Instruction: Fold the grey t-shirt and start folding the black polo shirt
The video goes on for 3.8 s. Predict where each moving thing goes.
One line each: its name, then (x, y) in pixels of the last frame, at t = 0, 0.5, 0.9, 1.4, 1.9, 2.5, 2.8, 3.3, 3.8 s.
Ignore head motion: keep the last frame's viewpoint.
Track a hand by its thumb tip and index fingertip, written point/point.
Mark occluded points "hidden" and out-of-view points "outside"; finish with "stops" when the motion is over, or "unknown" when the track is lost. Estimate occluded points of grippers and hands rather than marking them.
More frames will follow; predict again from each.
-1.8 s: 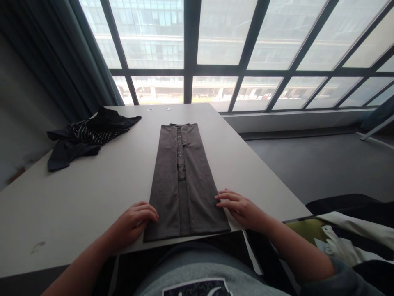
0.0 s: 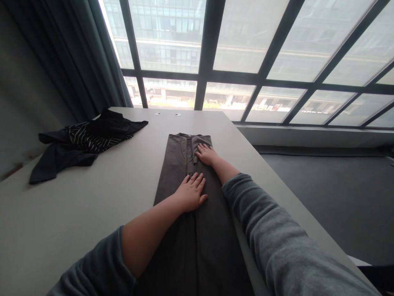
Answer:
left hand: (208, 196)/(206, 180) (209, 196)/(206, 180) (209, 196)/(206, 180) (209, 197)/(206, 192) (210, 207)/(205, 203) (208, 199)/(205, 198) (204, 189)/(205, 182) (210, 184)/(206, 172) (217, 222)/(217, 200)
right hand: (196, 153)/(197, 146) (196, 142)/(197, 139) (194, 152)/(195, 146) (198, 163)/(194, 160) (200, 148)/(203, 142) (205, 188)/(199, 176) (209, 232)/(197, 209) outside/(196, 266) outside

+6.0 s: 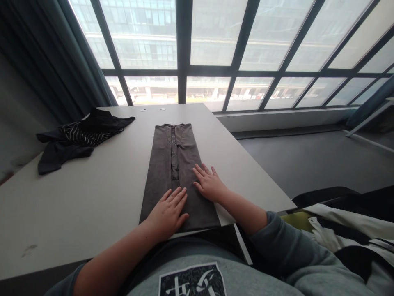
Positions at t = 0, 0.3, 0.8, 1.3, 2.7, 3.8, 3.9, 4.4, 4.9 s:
left hand: (188, 215)/(189, 198) (189, 199)/(188, 190) (188, 167)/(185, 158) (188, 161)/(186, 153) (187, 144)/(183, 140) (141, 213)/(147, 208) (141, 220)/(149, 212) (138, 226)/(150, 222) (145, 217)/(148, 214)
right hand: (194, 184)/(192, 171) (196, 179)/(194, 170) (192, 166)/(191, 157) (192, 161)/(193, 153) (190, 144)/(189, 140) (205, 193)/(202, 192) (212, 202)/(206, 203) (218, 219)/(207, 216) (210, 216)/(202, 214)

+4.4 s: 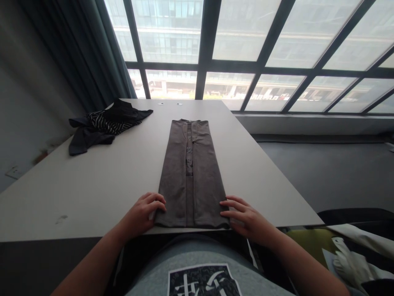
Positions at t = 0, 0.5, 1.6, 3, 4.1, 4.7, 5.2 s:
grey t-shirt: (190, 169) (190, 169) (190, 156) (190, 155) stops
left hand: (152, 214)/(164, 213) (160, 207)/(163, 204) (166, 164)/(165, 164) (164, 163)/(163, 162) (188, 169)/(191, 160) (181, 169)/(180, 159) (169, 161)/(169, 151)
right hand: (231, 220)/(220, 215) (224, 216)/(215, 213) (215, 165)/(211, 163) (215, 165)/(212, 160) (206, 160)/(202, 153) (201, 169)/(206, 158) (209, 164)/(210, 154)

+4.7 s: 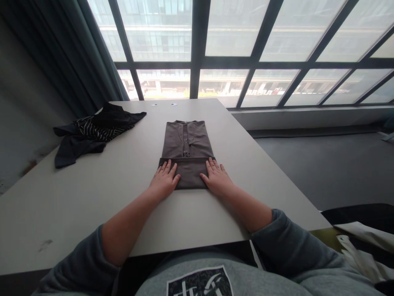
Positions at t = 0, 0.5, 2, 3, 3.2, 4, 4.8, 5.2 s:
grey t-shirt: (187, 157) (187, 157) (187, 157) (190, 162) (193, 170) (193, 172) (193, 172) (194, 176)
left hand: (179, 175)/(177, 164) (165, 167)/(165, 156) (162, 175)/(159, 175) (160, 199)/(163, 199) (161, 214)/(165, 215) (165, 188)/(165, 184) (164, 148)/(161, 143) (168, 135)/(166, 130)
right hand: (200, 174)/(205, 161) (208, 168)/(209, 157) (215, 171)/(216, 172) (230, 193)/(224, 192) (239, 204)/(232, 204) (225, 183)/(220, 176) (211, 146)/(209, 141) (203, 131)/(201, 130)

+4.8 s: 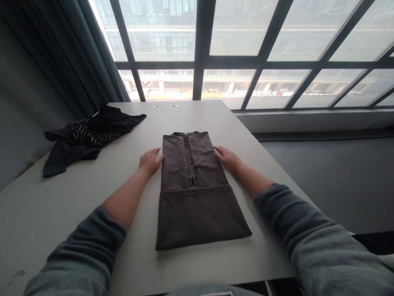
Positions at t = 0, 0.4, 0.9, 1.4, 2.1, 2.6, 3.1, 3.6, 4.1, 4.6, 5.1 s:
grey t-shirt: (195, 186) (195, 188) (196, 188) (195, 188) (195, 184) (197, 191) (197, 195) stops
left hand: (163, 155)/(160, 149) (167, 141)/(166, 135) (168, 136)/(165, 129) (170, 134)/(168, 130) (164, 135)/(162, 127) (166, 155)/(167, 147) (163, 172)/(167, 172) (159, 172)/(174, 168) (162, 170)/(172, 166) (162, 173)/(174, 172) (181, 159)/(183, 155)
right hand: (215, 154)/(212, 147) (206, 136)/(203, 134) (206, 133)/(206, 131) (204, 133)/(203, 131) (213, 133)/(215, 128) (217, 148)/(216, 139) (219, 165)/(213, 166) (222, 168)/(205, 162) (222, 168)/(205, 163) (223, 173)/(206, 164) (209, 157)/(200, 152)

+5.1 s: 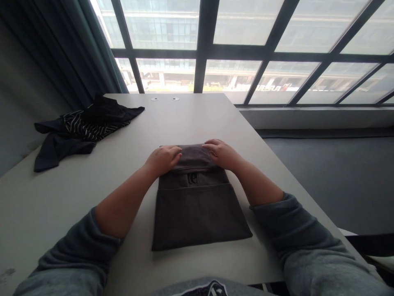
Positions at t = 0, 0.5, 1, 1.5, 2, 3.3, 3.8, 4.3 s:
left hand: (180, 156)/(182, 152) (185, 156)/(185, 147) (167, 151)/(169, 146) (163, 162)/(160, 160) (164, 159)/(159, 157) (167, 162)/(161, 161) (204, 170)/(206, 161) (209, 157)/(212, 156)
right hand: (210, 155)/(200, 149) (197, 156)/(198, 146) (198, 156)/(199, 146) (200, 157)/(200, 147) (216, 150)/(217, 146) (219, 158)/(225, 156) (222, 167)/(220, 158) (214, 162)/(222, 155)

